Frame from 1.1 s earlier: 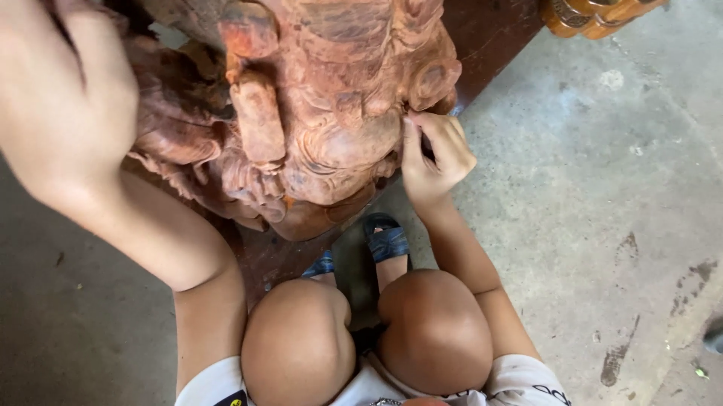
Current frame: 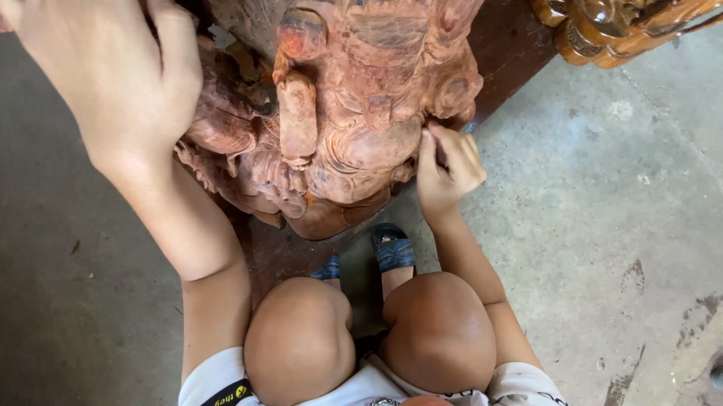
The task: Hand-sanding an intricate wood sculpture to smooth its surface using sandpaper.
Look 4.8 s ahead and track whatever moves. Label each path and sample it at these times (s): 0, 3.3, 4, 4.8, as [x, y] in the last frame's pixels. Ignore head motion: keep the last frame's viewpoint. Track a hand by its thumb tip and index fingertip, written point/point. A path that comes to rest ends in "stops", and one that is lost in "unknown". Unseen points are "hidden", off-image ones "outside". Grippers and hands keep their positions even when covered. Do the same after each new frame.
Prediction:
left hand: outside/[128, 10] outside/[145, 6] outside outside

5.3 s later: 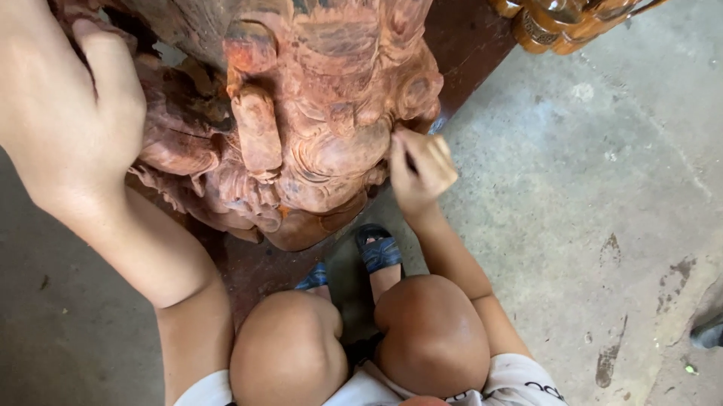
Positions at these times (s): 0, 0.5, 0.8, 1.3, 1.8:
small maroon sandpaper piece: [410, 161] [458, 114] [460, 108] stops
left hand: [71, 20]/[74, 19] [76, 26]/[60, 4] [82, 26]/[69, 24] [85, 24]/[64, 38] [90, 27]/[61, 4]
right hand: [401, 135]/[397, 136] [446, 94]/[448, 95] [443, 86]/[449, 99] [439, 79]/[446, 88] [440, 82]/[454, 103]

